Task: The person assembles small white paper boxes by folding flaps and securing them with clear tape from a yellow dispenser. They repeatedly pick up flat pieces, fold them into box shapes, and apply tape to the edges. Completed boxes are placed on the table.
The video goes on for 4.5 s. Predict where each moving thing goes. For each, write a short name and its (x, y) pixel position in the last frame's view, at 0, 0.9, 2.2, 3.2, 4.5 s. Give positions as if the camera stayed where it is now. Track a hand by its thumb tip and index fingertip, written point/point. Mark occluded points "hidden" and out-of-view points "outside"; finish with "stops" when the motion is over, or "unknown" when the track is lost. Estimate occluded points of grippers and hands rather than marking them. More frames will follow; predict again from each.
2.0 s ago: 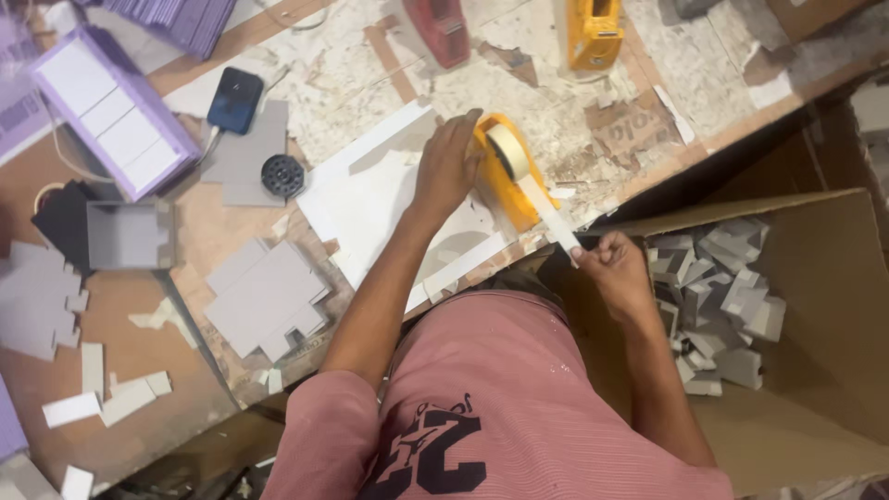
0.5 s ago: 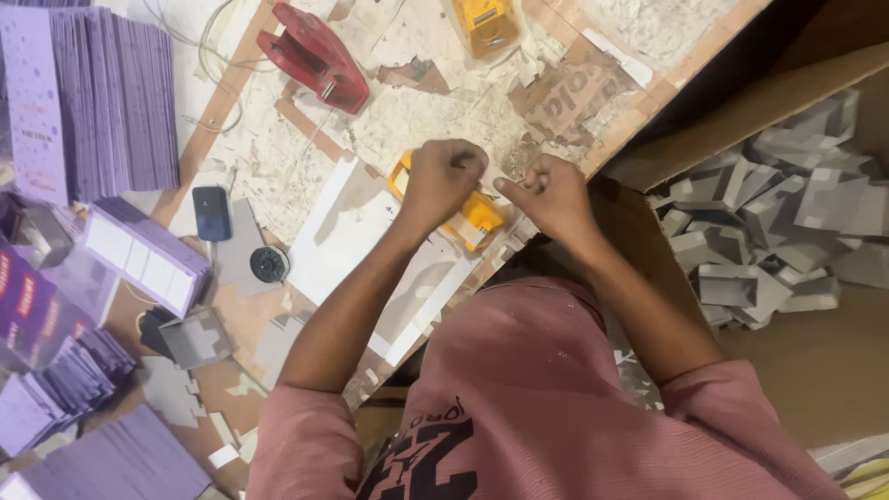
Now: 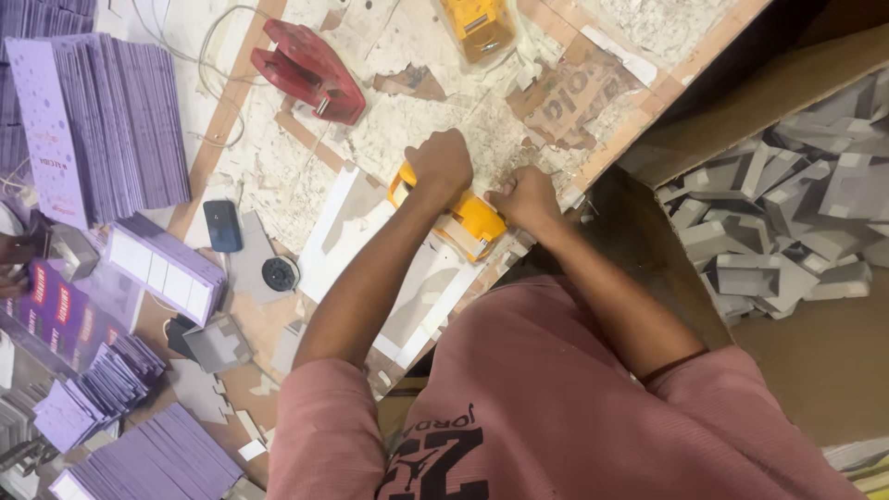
yellow tape dispenser with tape roll: (456, 212) (456, 212) (429, 219) (409, 217) (409, 217)
left hand: (455, 159)/(457, 155) (465, 150)/(463, 146) (380, 300)/(375, 296) (375, 320)/(370, 317) (261, 394)/(253, 403)
right hand: (489, 196)/(508, 203) (490, 195)/(512, 172) (468, 235)/(486, 228) (527, 248)/(532, 238) (297, 356)/(302, 319)

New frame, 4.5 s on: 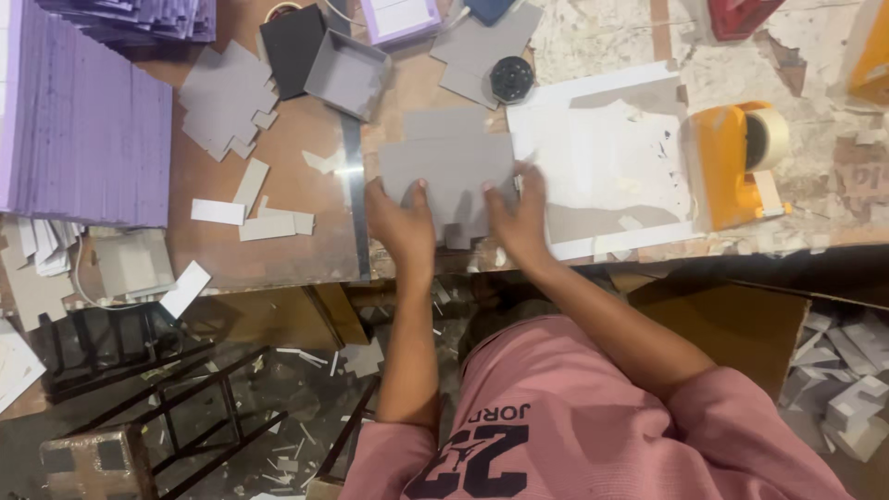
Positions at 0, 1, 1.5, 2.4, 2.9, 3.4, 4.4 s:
grey cardboard box blank: (444, 174) (621, 193) (630, 192) (624, 195) (610, 187) (613, 203) (627, 198)
left hand: (423, 185)/(392, 185) (637, 211)/(642, 170) (646, 222)/(661, 167) (651, 218)/(654, 168) (644, 169)/(623, 123) (624, 226)/(650, 184) (637, 225)/(663, 187)
right hand: (490, 186)/(516, 161) (626, 205)/(653, 161) (647, 225)/(697, 164) (642, 200)/(645, 176) (627, 226)/(642, 200) (632, 218)/(626, 211) (764, 231)/(751, 232)

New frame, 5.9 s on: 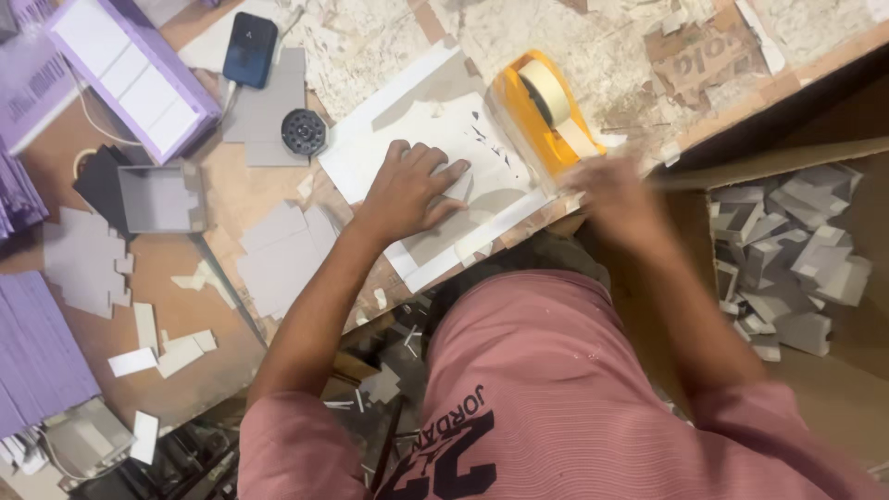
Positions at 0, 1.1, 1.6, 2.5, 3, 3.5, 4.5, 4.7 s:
grey cardboard box blank: (444, 189) (438, 185) (441, 190) (436, 185) (433, 183) (430, 183) (422, 183) (431, 181)
left hand: (459, 208)/(462, 163) (458, 211)/(452, 157) (460, 221)/(442, 190) (451, 210)/(440, 168) (451, 210)/(442, 169) (448, 210)/(440, 168) (452, 222)/(445, 216) (446, 210)/(443, 173)
right hand: (577, 179)/(593, 145) (449, 186)/(467, 147) (467, 172)/(473, 143) (457, 181)/(459, 147) (449, 188)/(451, 147) (454, 189)/(443, 151) (457, 197)/(466, 142) (458, 199)/(464, 149)

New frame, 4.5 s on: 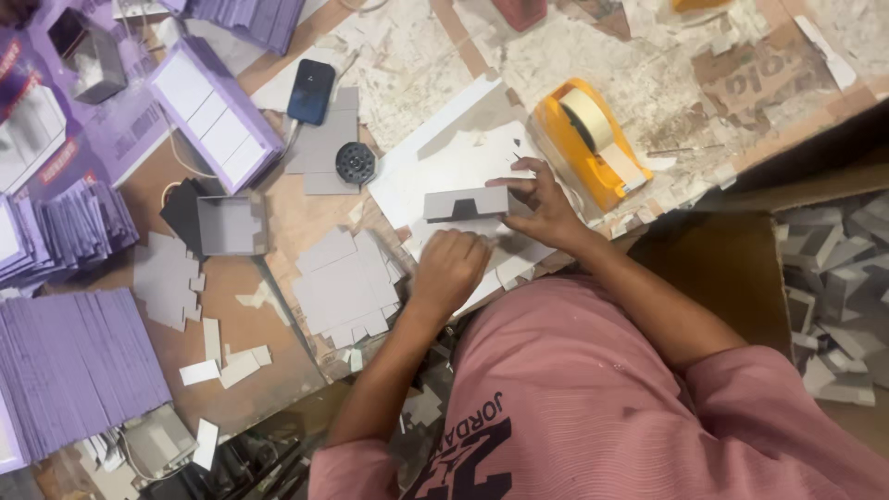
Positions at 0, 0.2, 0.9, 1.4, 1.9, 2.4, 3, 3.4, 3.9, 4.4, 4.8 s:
grey cardboard box blank: (465, 206) (473, 204) (478, 201) (475, 199) (477, 198) (473, 219) (484, 211) (486, 214) (486, 215) (490, 215) (490, 230)
left hand: (493, 243)/(487, 237) (486, 232)/(483, 196) (488, 221)/(489, 190) (489, 220)/(478, 161) (492, 224)/(483, 170) (484, 192)/(448, 180) (489, 238)/(498, 197) stops
right hand: (499, 219)/(509, 166) (501, 221)/(507, 172) (509, 199)/(513, 149) (489, 204)/(485, 145) (502, 197)/(495, 182) (495, 235)/(501, 202) (507, 223)/(500, 225) (505, 226)/(501, 229) (565, 198)/(572, 174) (639, 180)/(631, 184) (703, 192)/(706, 176)

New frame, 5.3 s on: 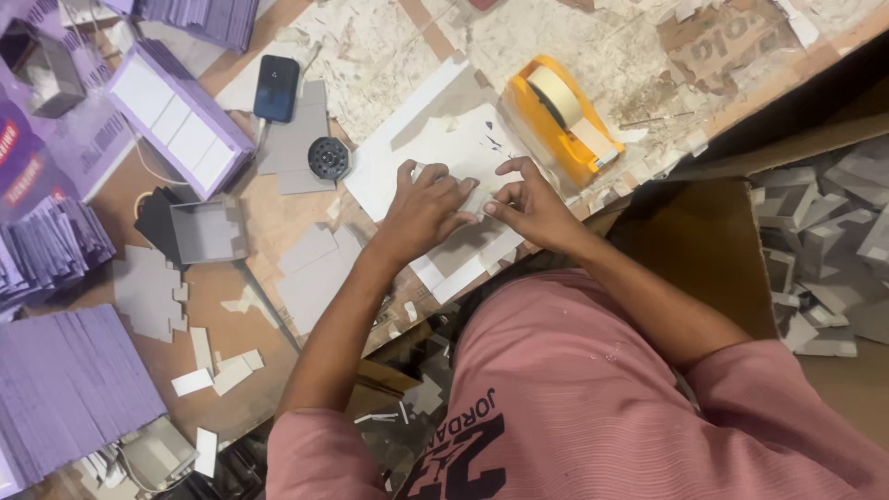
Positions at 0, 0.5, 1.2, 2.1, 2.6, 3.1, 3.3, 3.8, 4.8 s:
grey cardboard box blank: (320, 269) (320, 269) (320, 269) (332, 277) (319, 270) (394, 218) (415, 225) (450, 181) (451, 183)
left hand: (475, 221)/(473, 182) (473, 222)/(473, 180) (481, 247)/(484, 237) (331, 272)/(266, 255) (288, 269)/(276, 270) (394, 212)/(383, 228) (437, 211)/(413, 217) (477, 196)/(467, 154) (486, 199)/(467, 148)
right hand: (489, 208)/(498, 176) (487, 210)/(486, 204) (509, 218)/(515, 168) (487, 250)/(476, 209) (388, 263)/(367, 201) (457, 224)/(452, 149) (475, 248)/(445, 194) (482, 194)/(475, 158) (594, 129)/(592, 138)

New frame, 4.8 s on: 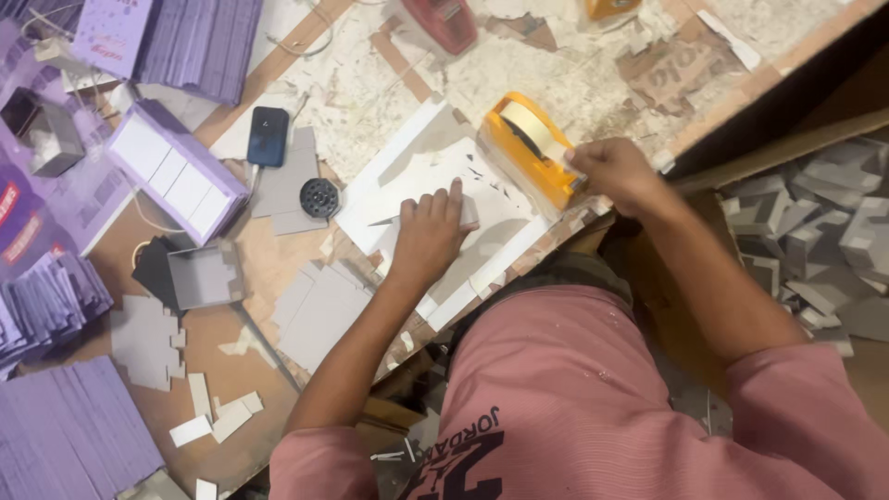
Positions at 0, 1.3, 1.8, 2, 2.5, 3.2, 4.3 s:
grey cardboard box blank: (442, 212) (442, 214) (441, 209) (440, 210) (428, 209) (439, 211) (455, 226)
left hand: (475, 227)/(455, 180) (476, 224)/(456, 180) (473, 223)/(455, 179) (471, 225)/(453, 179) (470, 224)/(449, 178) (474, 220)/(450, 180) (467, 251)/(465, 211)
right hand: (571, 160)/(570, 168) (594, 192)/(619, 151) (553, 203)/(569, 149) (475, 203)/(479, 141) (459, 203)/(462, 153) (482, 195)/(475, 161) (475, 226)/(474, 194)

